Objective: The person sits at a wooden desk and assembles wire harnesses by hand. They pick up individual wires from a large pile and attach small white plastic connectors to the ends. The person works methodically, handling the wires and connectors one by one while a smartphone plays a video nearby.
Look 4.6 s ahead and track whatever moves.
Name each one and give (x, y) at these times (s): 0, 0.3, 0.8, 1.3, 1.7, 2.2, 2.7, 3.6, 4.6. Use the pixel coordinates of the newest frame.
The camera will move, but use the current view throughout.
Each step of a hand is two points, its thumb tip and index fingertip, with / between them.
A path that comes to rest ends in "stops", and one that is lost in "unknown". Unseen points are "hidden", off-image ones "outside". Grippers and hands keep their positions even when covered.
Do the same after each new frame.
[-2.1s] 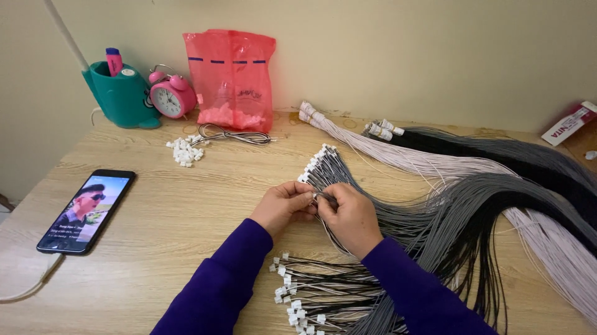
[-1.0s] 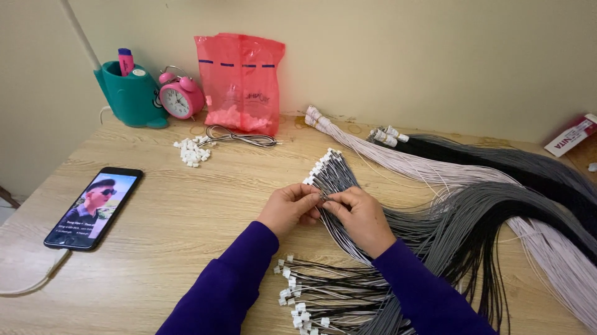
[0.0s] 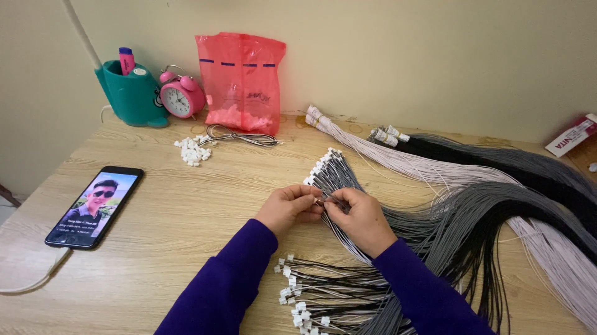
wire harness with white connector: (317, 200) (317, 201) (318, 200) (318, 201) (320, 202) (321, 201) (328, 199) (325, 199) (330, 192)
left hand: (315, 198)/(320, 194) (314, 202)/(320, 195) (315, 201)/(319, 195) (315, 201)/(319, 195) (316, 202)/(319, 196) (318, 202)/(322, 197) (325, 199)/(325, 192) (314, 199)/(319, 195) (304, 240)/(301, 226)
right hand: (328, 205)/(329, 203) (331, 203)/(330, 202) (329, 204)/(331, 205) (330, 202)/(331, 205) (329, 203)/(331, 205) (331, 200)/(329, 202) (330, 202)/(329, 199) (336, 197)/(333, 197) (335, 193)/(331, 202)

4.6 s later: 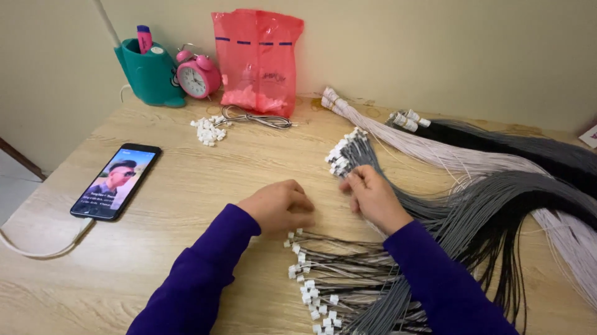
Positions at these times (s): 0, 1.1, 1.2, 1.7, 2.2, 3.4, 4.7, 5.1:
wire harness with white connector: (299, 232) (324, 177) (324, 178) (325, 177) (326, 177) (330, 179) stops
wire harness with white connector: hidden (292, 217) (292, 217) (292, 217) (292, 217) (292, 217) (300, 210) (313, 185)
left hand: (315, 221)/(313, 208) (319, 175)/(325, 171) (320, 176)/(326, 173) (321, 176)/(326, 173) (322, 176)/(327, 172) (325, 177)/(329, 174) (296, 213)/(297, 210) (310, 178)/(314, 173)
right hand: (349, 175)/(345, 185) (339, 180)/(339, 180) (339, 179)/(339, 180) (341, 178)/(340, 180) (341, 178)/(341, 180) (336, 181)/(337, 183) (332, 184)/(326, 185) (331, 188)/(325, 186)

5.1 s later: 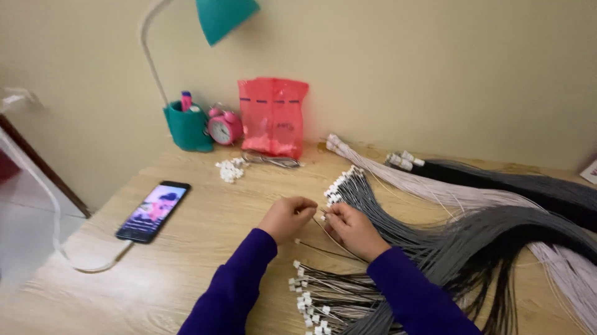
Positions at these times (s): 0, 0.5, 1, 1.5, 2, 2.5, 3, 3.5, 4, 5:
wire harness with white connector: (298, 241) (298, 241) (298, 241) (298, 241) (298, 241) (298, 241) (298, 241) (298, 241) (292, 244) (309, 219)
left hand: (310, 211)/(315, 206) (313, 214)/(316, 212) (316, 213)/(318, 201) (317, 215)/(318, 201) (318, 216)/(318, 203) (321, 215)/(320, 203) (322, 217)/(323, 206) (319, 216)/(319, 206) (297, 247)/(303, 235) (313, 220)/(316, 215)
right hand: (327, 218)/(323, 217) (323, 222)/(323, 219) (322, 217)/(325, 218) (323, 215)/(325, 216) (325, 216)/(327, 218) (327, 220)/(329, 219) (324, 219)/(326, 220) (311, 216)/(308, 214) (325, 223)/(318, 217) (324, 222)/(325, 222)

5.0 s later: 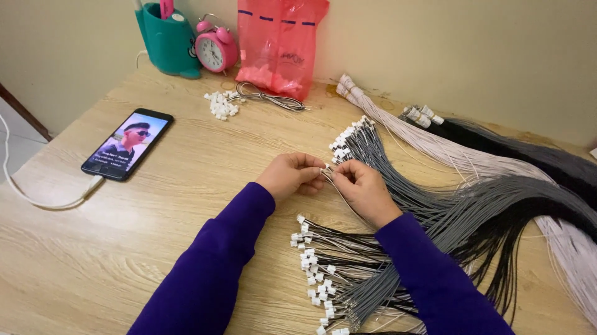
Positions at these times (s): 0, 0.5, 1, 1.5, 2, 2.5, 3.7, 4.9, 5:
left hand: (319, 172)/(323, 167) (319, 171)/(322, 167) (320, 170)/(323, 166) (319, 170)/(323, 165) (322, 171)/(325, 166) (323, 170)/(326, 166) (317, 168)/(318, 160) (327, 201)/(334, 189) (326, 201)/(333, 190)
right hand: (333, 176)/(334, 175) (335, 177)/(335, 176) (332, 177)/(333, 177) (336, 174)/(334, 173) (333, 175)/(334, 178) (334, 177)/(334, 179) (326, 240)/(331, 226) (368, 299)/(367, 283) (366, 297)/(373, 286)

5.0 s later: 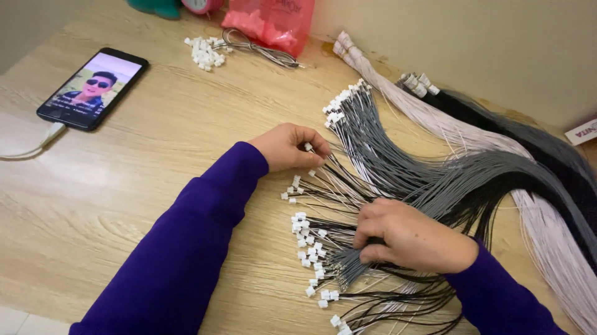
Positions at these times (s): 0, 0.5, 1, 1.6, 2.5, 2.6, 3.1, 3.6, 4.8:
wire harness with white connector: (309, 147) (307, 149) (324, 147) (322, 146) (317, 145) (318, 144) (320, 145) (320, 144) (323, 141)
small bunch of gray wires: (359, 251) (362, 168) (331, 137) (333, 140) (336, 139) (336, 138) (335, 138) (334, 138) (332, 132)
left hand: (319, 165)/(327, 154) (311, 164)/(322, 156) (322, 162)/(324, 150) (316, 149)/(320, 146) (315, 152)/(324, 137) (314, 151)/(324, 137) (319, 149)/(325, 140) (319, 146)/(321, 134) (320, 143)/(317, 130)
right hand: (355, 260)/(363, 250) (368, 172)/(360, 180) (332, 147)/(329, 149) (331, 148)/(330, 150) (331, 151)/(331, 153) (332, 151)/(331, 153) (332, 150)/(333, 150) (335, 149)/(334, 152) (333, 141)/(328, 137)

